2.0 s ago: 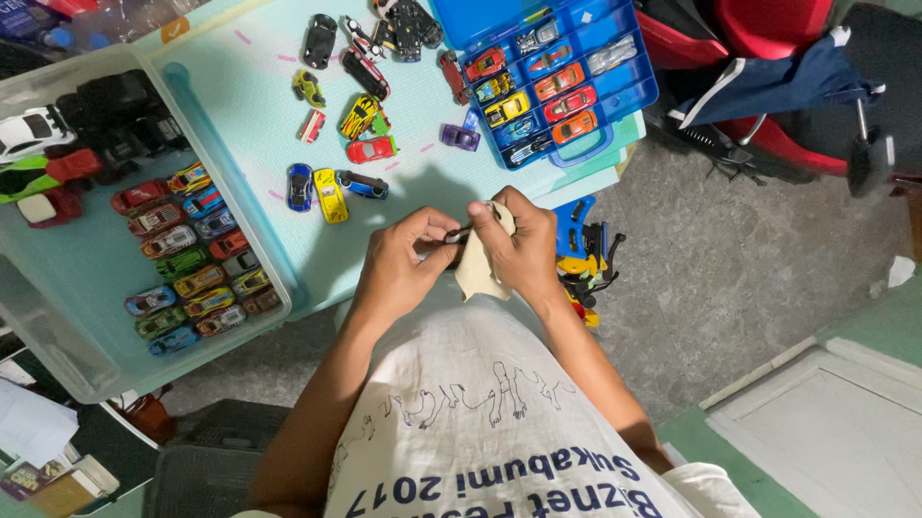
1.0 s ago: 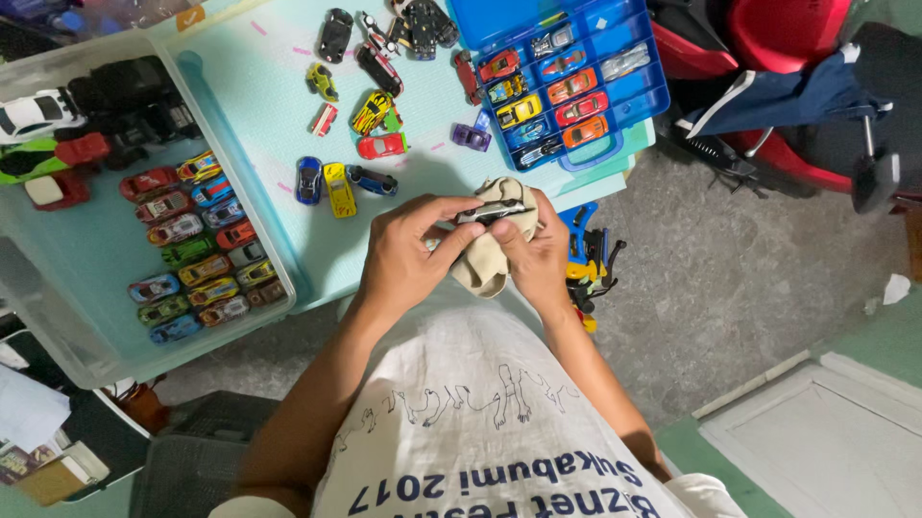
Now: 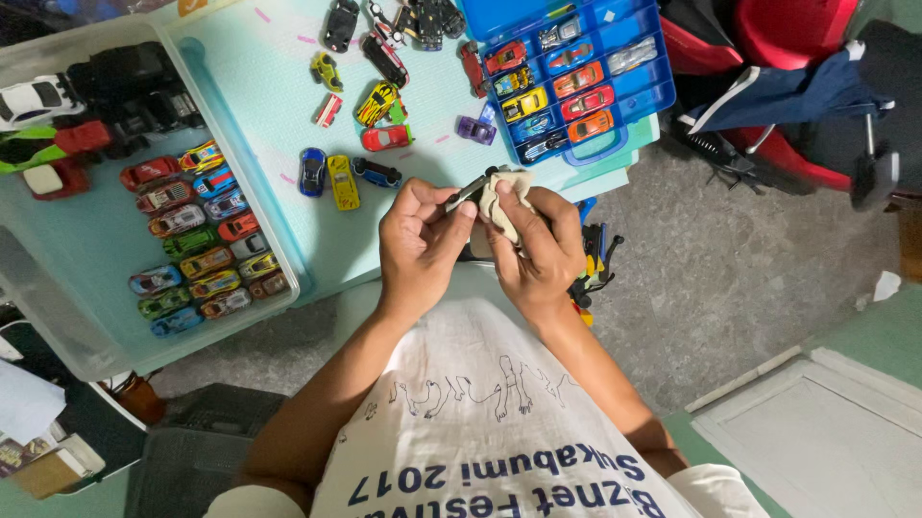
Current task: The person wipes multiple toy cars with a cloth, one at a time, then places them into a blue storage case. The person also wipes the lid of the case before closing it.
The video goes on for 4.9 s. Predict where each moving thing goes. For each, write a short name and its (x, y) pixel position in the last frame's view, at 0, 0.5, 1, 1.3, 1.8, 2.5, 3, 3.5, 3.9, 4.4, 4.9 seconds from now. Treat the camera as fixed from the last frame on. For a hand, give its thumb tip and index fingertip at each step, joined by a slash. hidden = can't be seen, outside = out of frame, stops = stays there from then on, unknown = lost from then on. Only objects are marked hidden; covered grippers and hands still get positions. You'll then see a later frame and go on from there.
beige cleaning cloth: (504, 201) (500, 256) (482, 243) (522, 242) (517, 223) (546, 211) (526, 215) (544, 209) (483, 233) (492, 233) (488, 222)
silver toy car with black roof: (470, 191) (463, 175) (469, 185) (479, 181) (487, 191) (473, 184) (472, 181) (482, 177) (464, 171) (468, 182) (453, 182)
left hand: (469, 209)/(454, 204) (450, 193)/(433, 187) (458, 202)/(459, 171) (469, 195)/(463, 165) (474, 209)/(468, 182) (461, 198)/(452, 177) (439, 189)/(445, 177) (469, 203)/(480, 169) (460, 206)/(468, 180) (470, 212)/(466, 195) (450, 181)/(439, 183)
right hand: (490, 215)/(507, 188) (508, 227)/(516, 216) (487, 219)/(498, 198) (531, 221)/(545, 207) (520, 216)/(525, 197) (559, 172)/(567, 159) (520, 200)/(538, 155) (549, 179)/(562, 156) (483, 234)/(490, 192) (490, 221)/(502, 184) (496, 211)/(504, 177)

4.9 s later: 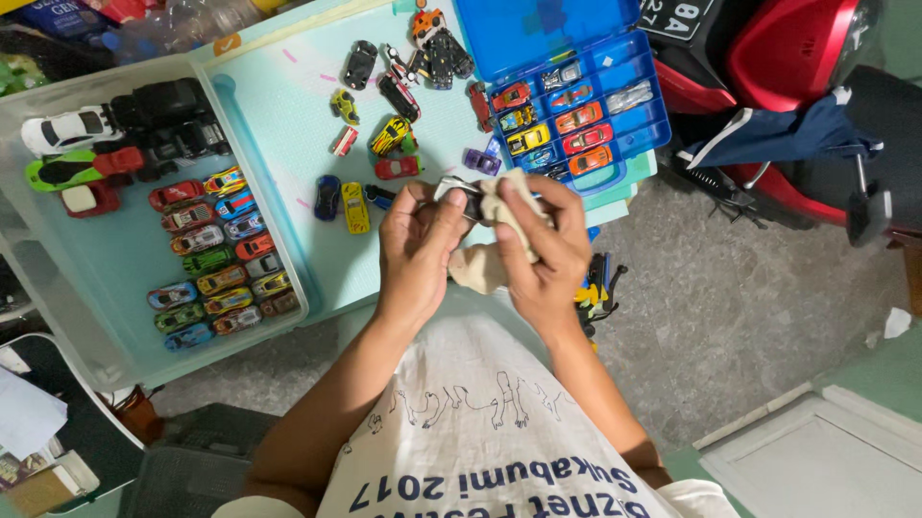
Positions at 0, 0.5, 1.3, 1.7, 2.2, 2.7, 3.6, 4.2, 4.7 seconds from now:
beige cleaning cloth: (493, 235) (517, 233) (525, 256) (554, 266) (638, 222) (671, 153) (675, 136) (664, 139) (658, 143)
silver toy car with black roof: (461, 197) (467, 199) (532, 214) (621, 176) (690, 135) (706, 86) (699, 81) (674, 101) (680, 105)
left hand: (457, 195)/(447, 198) (441, 201)/(445, 187) (505, 224)/(496, 207) (575, 206)/(576, 187) (636, 189)/(625, 161) (631, 137)/(636, 102) (626, 130)/(626, 116) (578, 166)/(580, 150) (607, 154)/(621, 126)
right hand: (501, 224)/(509, 192) (551, 166)/(526, 170) (549, 208)/(547, 214) (587, 211)/(586, 195) (638, 179)/(634, 159) (673, 121)/(678, 104) (663, 128)/(667, 117) (654, 137)/(662, 119) (650, 121)/(666, 115)

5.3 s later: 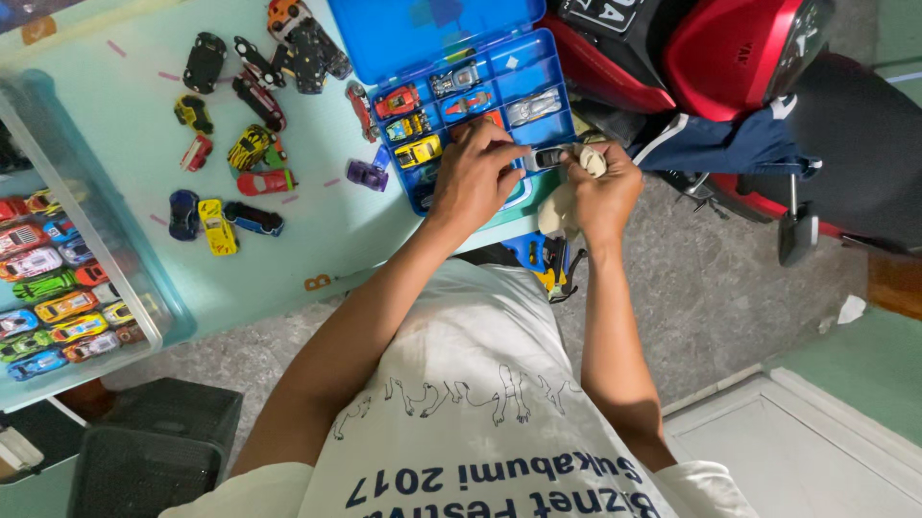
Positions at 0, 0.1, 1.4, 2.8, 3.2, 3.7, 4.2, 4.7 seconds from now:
beige cleaning cloth: (568, 194) (569, 190) (352, 133) (363, 294) (317, 307) (278, 297) (336, 323) (310, 313)
silver toy car with black roof: (549, 157) (548, 157) (512, 173) stops
black and silver toy car with red underside: (360, 111) (360, 111) (345, 124) (288, 253) (300, 256) (286, 240) (341, 276) (330, 250)
left hand: (521, 176)/(525, 154) (521, 175)/(527, 153) (261, 223)/(252, 206) (226, 269)/(275, 220) (253, 281)/(284, 231) (252, 277)/(271, 230) (308, 288)/(291, 266) (292, 276)/(330, 257)
right hand: (568, 155)/(579, 153) (568, 159)/(576, 153) (353, 149)/(346, 103) (383, 279)/(383, 233) (312, 293)/(321, 250) (291, 314)/(281, 286) (332, 305)/(333, 266) (322, 324)/(301, 309)

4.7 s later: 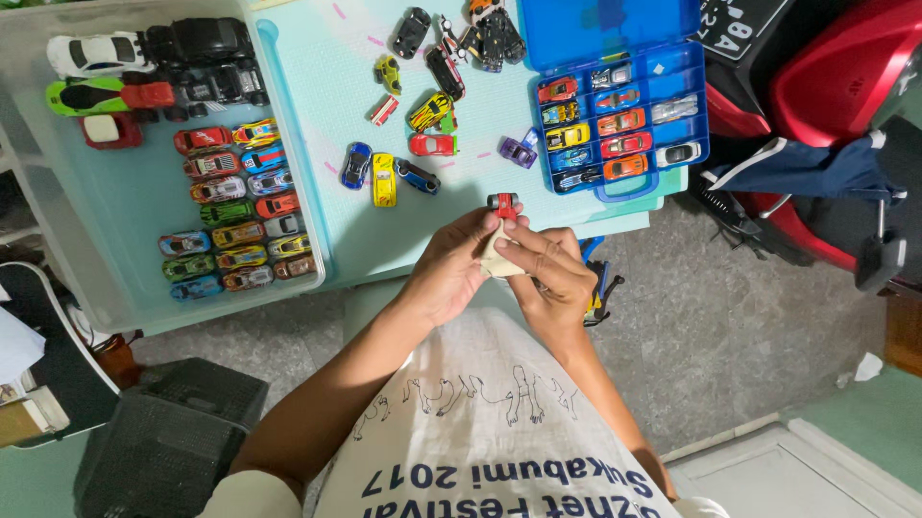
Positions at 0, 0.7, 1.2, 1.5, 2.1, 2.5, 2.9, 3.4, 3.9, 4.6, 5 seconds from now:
beige cleaning cloth: (500, 253) (503, 226) (521, 217) (524, 274) (532, 251) (561, 227) (517, 256) (536, 254) (535, 223) (540, 203) (553, 216)
black and silver toy car with red underside: (503, 207) (492, 197) (504, 194) (484, 177) (527, 207) (516, 212) (528, 212) (531, 208) (527, 223) (524, 242) (522, 253)
left hand: (486, 219)/(511, 211) (483, 217)/(495, 187) (492, 215)/(510, 189) (490, 196)/(486, 161) (522, 232)/(501, 189) (512, 216)/(520, 193) (524, 223)/(507, 208) (530, 247)/(520, 232) (517, 249)/(524, 213) (531, 248)/(526, 227) (539, 262)/(527, 243)
right hand: (503, 267)/(500, 246) (504, 240)/(512, 209) (520, 238)/(531, 198) (552, 241)/(538, 226) (573, 208)/(566, 189) (598, 205)/(571, 184) (534, 230)/(531, 197) (561, 203)/(548, 216) (542, 208)/(546, 180) (573, 213)/(559, 184) (585, 178)/(567, 187)

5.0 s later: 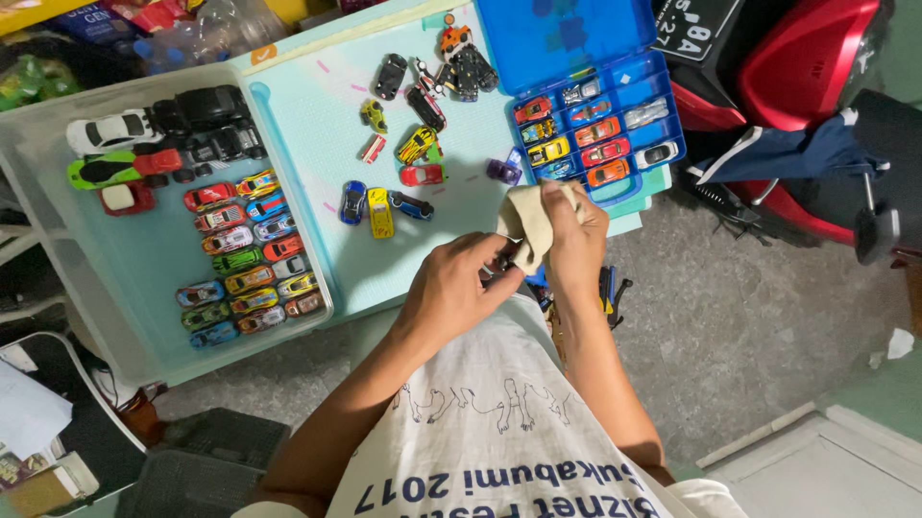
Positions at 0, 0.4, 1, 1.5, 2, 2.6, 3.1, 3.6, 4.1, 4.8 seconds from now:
beige cleaning cloth: (529, 223) (491, 245) (515, 245) (541, 262) (619, 236) (662, 174) (668, 165) (644, 186) (525, 212) (510, 206)
black and silver toy car with red underside: (500, 262) (512, 192) (525, 202) (535, 209) (606, 184) (656, 139) (648, 137) (628, 136) stops
left hand: (516, 269)/(504, 252) (484, 228)/(466, 205) (494, 228)/(498, 210) (518, 209)/(505, 198) (594, 192)/(593, 175) (636, 156)/(641, 129) (638, 150)/(638, 130) (592, 177)/(596, 157) (440, 93)/(422, 54) (422, 160)/(424, 148)
right hand: (554, 184)/(539, 195) (519, 217)/(495, 193) (551, 205)/(524, 233) (578, 204)/(542, 194) (633, 190)/(634, 176) (674, 135)/(683, 130) (675, 137)/(680, 133) (660, 154)/(656, 144) (531, 186)/(528, 171) (524, 177)/(518, 166)

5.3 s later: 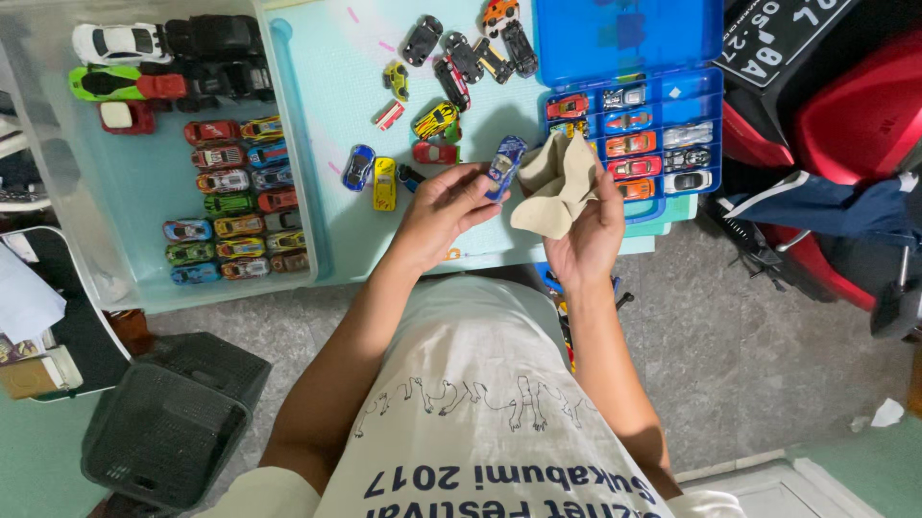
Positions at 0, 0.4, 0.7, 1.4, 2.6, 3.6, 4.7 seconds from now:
beige cleaning cloth: (556, 184) (523, 207) (543, 224) (505, 232) (377, 316) (222, 263) (241, 215)
blue and white toy car: (504, 165) (498, 216) (504, 212) (492, 201) (327, 302) (190, 276) (210, 219)
left hand: (484, 183)/(495, 171) (507, 237)/(505, 208) (497, 238)/(491, 215) (488, 245)/(478, 203) (317, 304)/(303, 289) (131, 304)/(109, 289) (144, 268)/(116, 250)
right hand: (606, 174)/(579, 141) (540, 187)/(529, 180) (571, 195)/(554, 174) (496, 226)/(498, 197) (359, 318)/(348, 287) (224, 281)/(193, 259) (237, 229)/(223, 200)

